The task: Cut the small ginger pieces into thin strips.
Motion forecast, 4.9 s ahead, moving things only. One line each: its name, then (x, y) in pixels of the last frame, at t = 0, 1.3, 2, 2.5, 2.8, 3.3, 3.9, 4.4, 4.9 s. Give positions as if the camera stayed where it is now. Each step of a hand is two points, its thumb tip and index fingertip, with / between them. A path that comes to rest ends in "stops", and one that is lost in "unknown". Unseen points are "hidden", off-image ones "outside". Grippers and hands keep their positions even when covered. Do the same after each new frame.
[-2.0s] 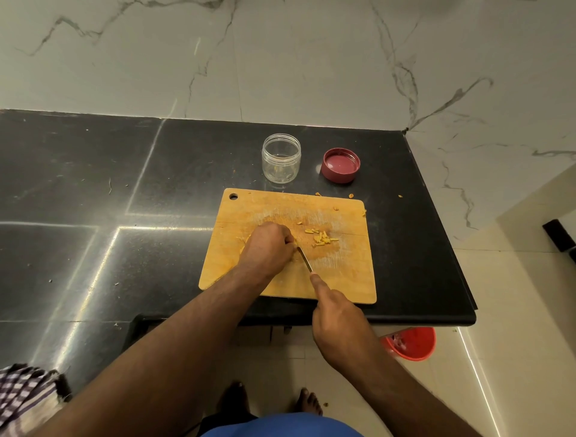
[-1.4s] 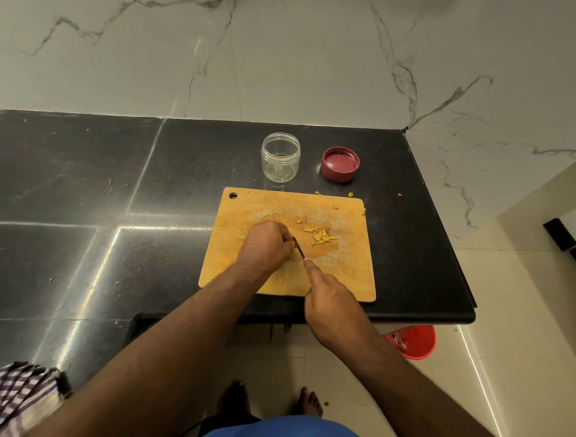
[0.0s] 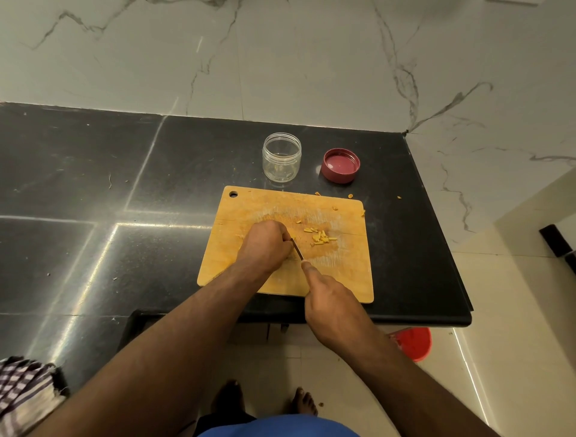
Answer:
yellow-handled knife: (302, 259) (309, 261) (305, 268) (306, 260) (301, 260) (314, 264) (298, 260) (314, 264) (298, 262)

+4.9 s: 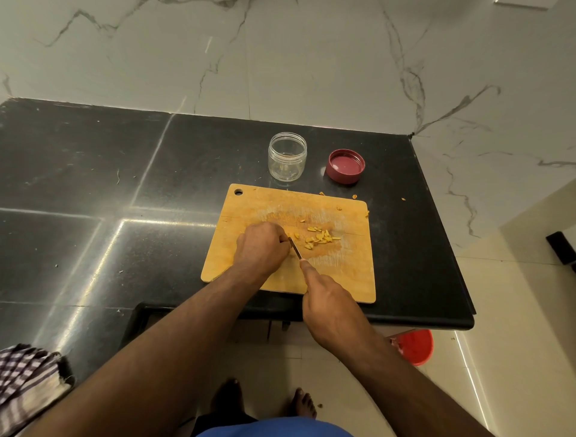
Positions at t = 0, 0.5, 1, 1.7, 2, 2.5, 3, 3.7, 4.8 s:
yellow-handled knife: (301, 259) (303, 264) (308, 273) (304, 261) (303, 258) (312, 265) (305, 262) (316, 272) (329, 257)
left hand: (283, 241)/(285, 246) (287, 242)/(286, 247) (286, 242)/(286, 245) (286, 243)/(286, 246) (285, 243)/(287, 245) (287, 244)/(286, 244) (285, 242)/(285, 243) (284, 241)/(285, 243) (251, 228)/(256, 223)
right hand: (308, 285)/(302, 251) (310, 290)/(304, 256) (313, 300)/(311, 265) (310, 285)/(304, 253) (313, 281)/(303, 250) (317, 291)/(313, 257) (314, 284)/(306, 253) (325, 296)/(320, 263) (331, 283)/(331, 253)

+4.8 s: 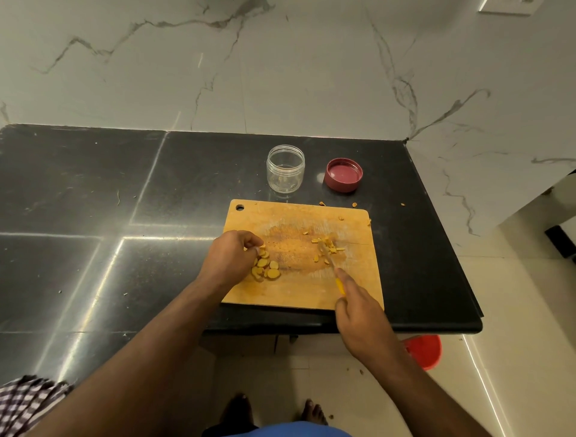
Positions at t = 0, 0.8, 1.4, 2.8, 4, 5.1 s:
yellow-handled knife: (334, 268) (326, 279) (317, 279) (333, 275) (310, 267) (310, 272)
ginger slice: hidden hidden (260, 253) (295, 253) stops
left hand: (254, 242)/(259, 238) (272, 241)/(287, 223) (259, 251)/(262, 246) (289, 250)/(290, 239) (294, 252)/(295, 250) (294, 252)/(295, 250)
right hand: (337, 294)/(336, 263) (344, 303)/(334, 272) (334, 305)/(321, 274) (342, 297)/(339, 267) (316, 294)/(312, 261) (315, 302)/(312, 268)

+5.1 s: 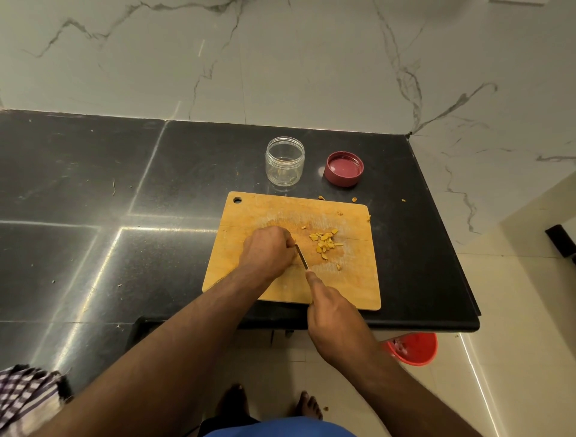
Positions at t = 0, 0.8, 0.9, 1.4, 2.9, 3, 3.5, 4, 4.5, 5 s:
left hand: (291, 246)/(292, 245) (288, 248)/(291, 248) (289, 248)/(292, 248) (289, 249)/(290, 248) (286, 246)/(286, 248) (285, 246)/(286, 249) (284, 245)/(284, 248) (281, 246)/(284, 250) (281, 245)/(284, 247) (252, 237)/(257, 229)

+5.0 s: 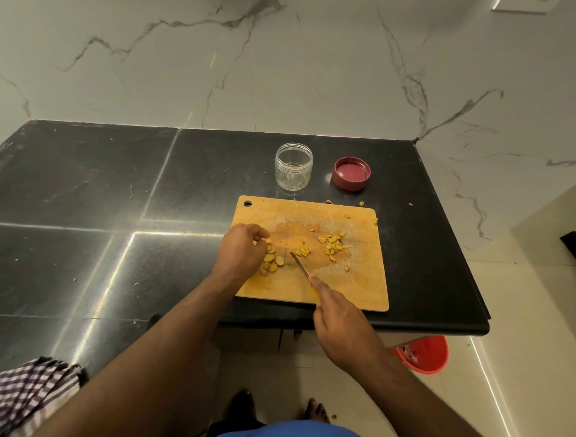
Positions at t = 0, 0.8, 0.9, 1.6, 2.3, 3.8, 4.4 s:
yellow-handled knife: (308, 276) (330, 267) (324, 274) (319, 271) (319, 270) (327, 266) (315, 263)
ginger slice: hidden hidden hidden (266, 248) (284, 247) (301, 248) (301, 247)
left hand: (261, 238)/(266, 231) (260, 243)/(262, 231) (259, 242)/(261, 229) (266, 242)/(262, 239) (285, 243)/(287, 239) (298, 245)/(297, 240) (297, 247)/(300, 247)
right hand: (317, 302)/(312, 269) (335, 295)/(331, 264) (331, 300)/(326, 269) (326, 297)/(322, 266) (328, 293)/(323, 263) (333, 288)/(329, 257) (320, 290)/(316, 257)

